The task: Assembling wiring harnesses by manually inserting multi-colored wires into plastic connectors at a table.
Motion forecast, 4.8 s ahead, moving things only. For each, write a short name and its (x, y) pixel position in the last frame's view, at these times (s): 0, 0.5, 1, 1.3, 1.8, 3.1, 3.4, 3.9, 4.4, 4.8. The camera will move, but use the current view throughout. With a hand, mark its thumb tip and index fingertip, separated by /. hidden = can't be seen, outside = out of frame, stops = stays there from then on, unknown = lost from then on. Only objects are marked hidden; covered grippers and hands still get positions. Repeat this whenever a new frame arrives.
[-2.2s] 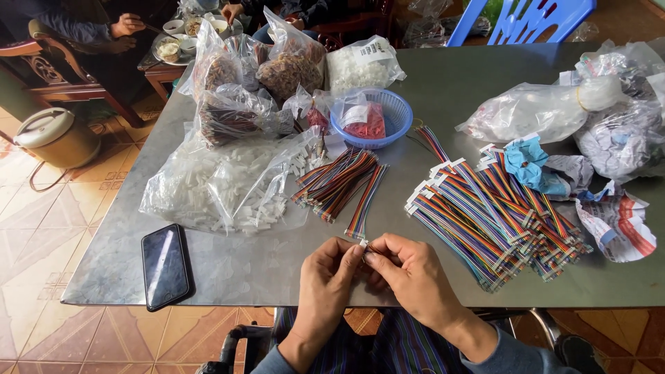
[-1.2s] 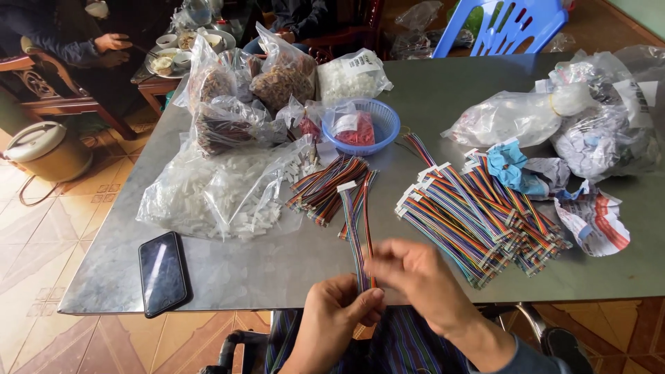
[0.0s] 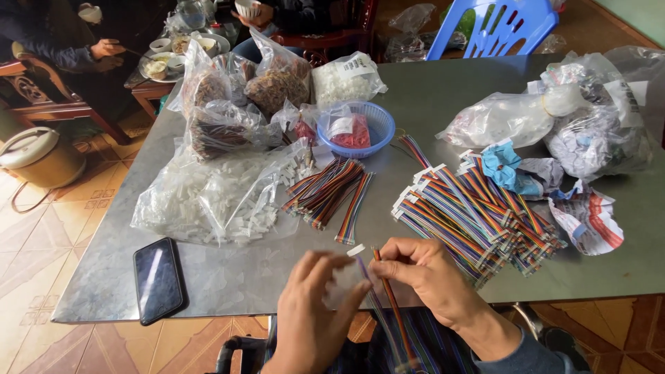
rainbow ribbon cable with white connectors: (387, 310) (396, 317) (404, 296) (408, 291) (401, 305) (408, 313) (412, 316) (395, 294) (408, 300) (414, 313)
left hand: (370, 282)/(355, 264) (372, 265)/(362, 274) (360, 248)/(359, 253) (353, 259)/(362, 253) (346, 253)/(350, 247) (359, 261)/(360, 249) stops
right hand: (368, 265)/(380, 282) (365, 277)/(385, 287) (365, 254)/(366, 261) (372, 248)/(373, 259) (368, 259)/(367, 269) (373, 261)/(376, 275) (374, 257)/(379, 273) (368, 256)/(368, 263) (367, 258)/(371, 271) (363, 258)/(370, 271)

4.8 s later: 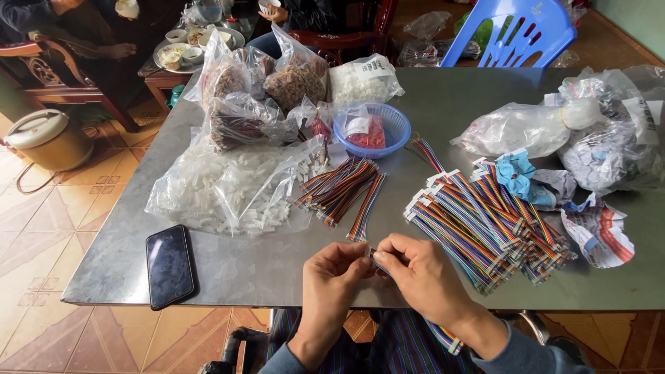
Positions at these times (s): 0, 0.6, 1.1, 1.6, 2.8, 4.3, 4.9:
rainbow ribbon cable with white connectors: (424, 314) (409, 291) (401, 288) (391, 295) (394, 295) (422, 284) (424, 283)
left hand: (369, 259)/(368, 248) (364, 246)/(367, 256) (360, 241)/(356, 261) (358, 240)/(349, 261) (371, 254)/(370, 242) (363, 240)/(358, 233) (340, 229)/(348, 231)
right hand: (376, 256)/(382, 269) (374, 268)/(373, 269) (371, 273)/(383, 281) (369, 279)/(388, 290) (378, 268)/(380, 273) (399, 253)/(404, 267) (405, 251)/(411, 267)

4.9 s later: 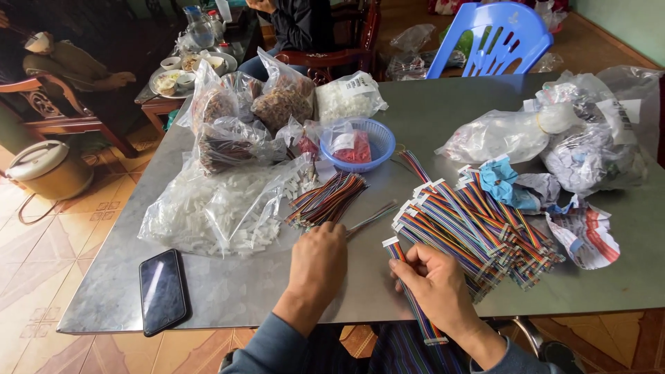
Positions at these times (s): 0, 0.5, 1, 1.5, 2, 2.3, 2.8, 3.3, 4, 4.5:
rainbow ribbon cable with white connectors: (414, 294) (404, 302) (402, 317) hidden hidden hidden hidden hidden hidden hidden
rainbow ribbon cable with white connectors: (369, 219) (370, 241) (377, 254) (367, 234) (356, 231) (358, 232) (372, 242) (383, 247) (386, 292) (380, 324)
left hand: (330, 244)/(338, 245) (352, 259)/(360, 269) (371, 273)/(365, 285) (354, 275)/(365, 263) (360, 276)/(344, 257) (359, 275)/(343, 255) (362, 282)/(347, 253) (370, 296)/(354, 250) (375, 344)/(368, 310) (360, 273)/(361, 281)
right hand: (393, 263)/(399, 278) (381, 277)/(394, 293) (378, 278)/(382, 293) (399, 240)/(403, 248) (358, 274)/(359, 278) (359, 272)/(361, 279) (356, 279)/(354, 280) (359, 281)/(358, 279) (376, 259)/(381, 262) (356, 290)/(361, 295)

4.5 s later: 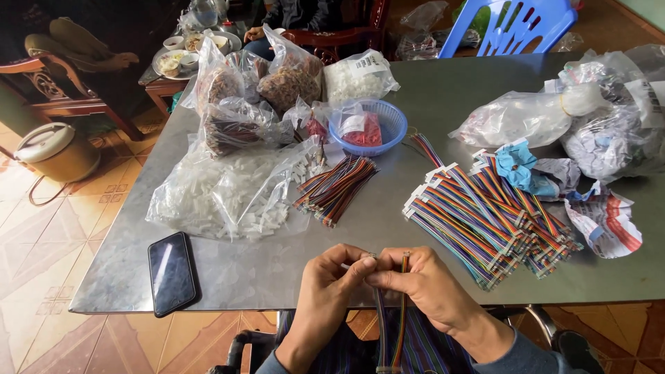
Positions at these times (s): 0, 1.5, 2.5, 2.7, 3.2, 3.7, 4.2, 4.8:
rainbow ribbon cable with white connectors: (391, 312) (402, 286) (407, 285) (412, 281) (418, 275) (413, 274) stops
small white plastic connector: hidden hidden hidden hidden (325, 227) (356, 238) stops
left hand: (371, 259)/(371, 268) (362, 246)/(360, 259) (289, 219)/(284, 203) (304, 231)/(310, 217) (329, 245)/(332, 241) (355, 238)/(353, 234) (360, 244)/(363, 236) (354, 239)/(359, 225)
right hand: (366, 277)/(371, 282) (365, 267)/(373, 272) (374, 269)/(377, 272) (377, 261)/(379, 264) (384, 252)/(388, 254) (376, 249)/(381, 257) (376, 243)/(377, 246) (375, 252)/(379, 256)

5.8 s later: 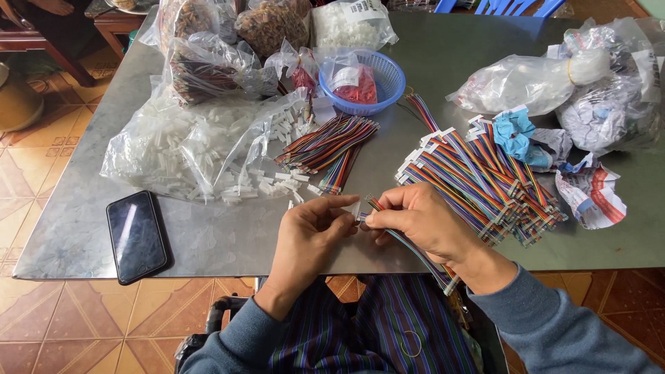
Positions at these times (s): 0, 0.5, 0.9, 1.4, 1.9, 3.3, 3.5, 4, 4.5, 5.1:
rainbow ribbon cable with white connectors: (414, 247) (410, 241) (407, 243) (402, 242) (390, 239) (374, 205) (381, 214) (398, 243) (396, 282) (407, 246)
small white plastic connector: (359, 211) (356, 210) (355, 209) (355, 209) (356, 204) (367, 139) (379, 146) (362, 186) (352, 238) (351, 223)
left hand: (351, 220)/(355, 198) (351, 218)/(356, 197) (349, 218)/(355, 197) (349, 216)/(356, 197) (354, 209)/(357, 222) (382, 248)/(364, 260) (389, 257)/(381, 264) (385, 236)/(364, 230) (370, 230)/(358, 239) (358, 227)/(357, 221)
right hand: (367, 223)/(369, 227) (364, 219)/(369, 223) (362, 220)/(363, 227) (363, 218)/(358, 227) (360, 217)/(360, 229) (373, 233)/(377, 239) (384, 210)/(386, 211) (382, 196)/(385, 203) (363, 246)/(379, 253) (373, 209)/(375, 215)

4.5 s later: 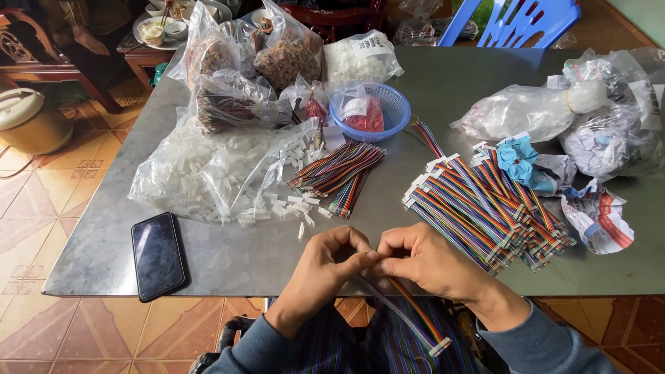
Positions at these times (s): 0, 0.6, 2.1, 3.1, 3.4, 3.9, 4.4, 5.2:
rainbow ribbon cable with white connectors: (403, 303) (414, 269) (410, 270) (401, 260) (403, 259) (403, 260) (401, 260) (407, 264)
small white plastic connector: (361, 260) (359, 245) (366, 237) stops
left hand: (378, 252)/(366, 260) (366, 249)/(365, 243) (363, 236)/(370, 229) (365, 239)/(367, 228) (366, 240)/(368, 230) (365, 239)/(367, 229) (366, 239)/(368, 228) (359, 228)/(363, 251)
right hand: (371, 268)/(386, 275) (381, 232)/(383, 238) (378, 235)/(383, 246) (380, 234)/(380, 242) (379, 237)/(379, 244) (375, 237)/(375, 245) (375, 236)/(376, 246) (373, 248)/(378, 256)

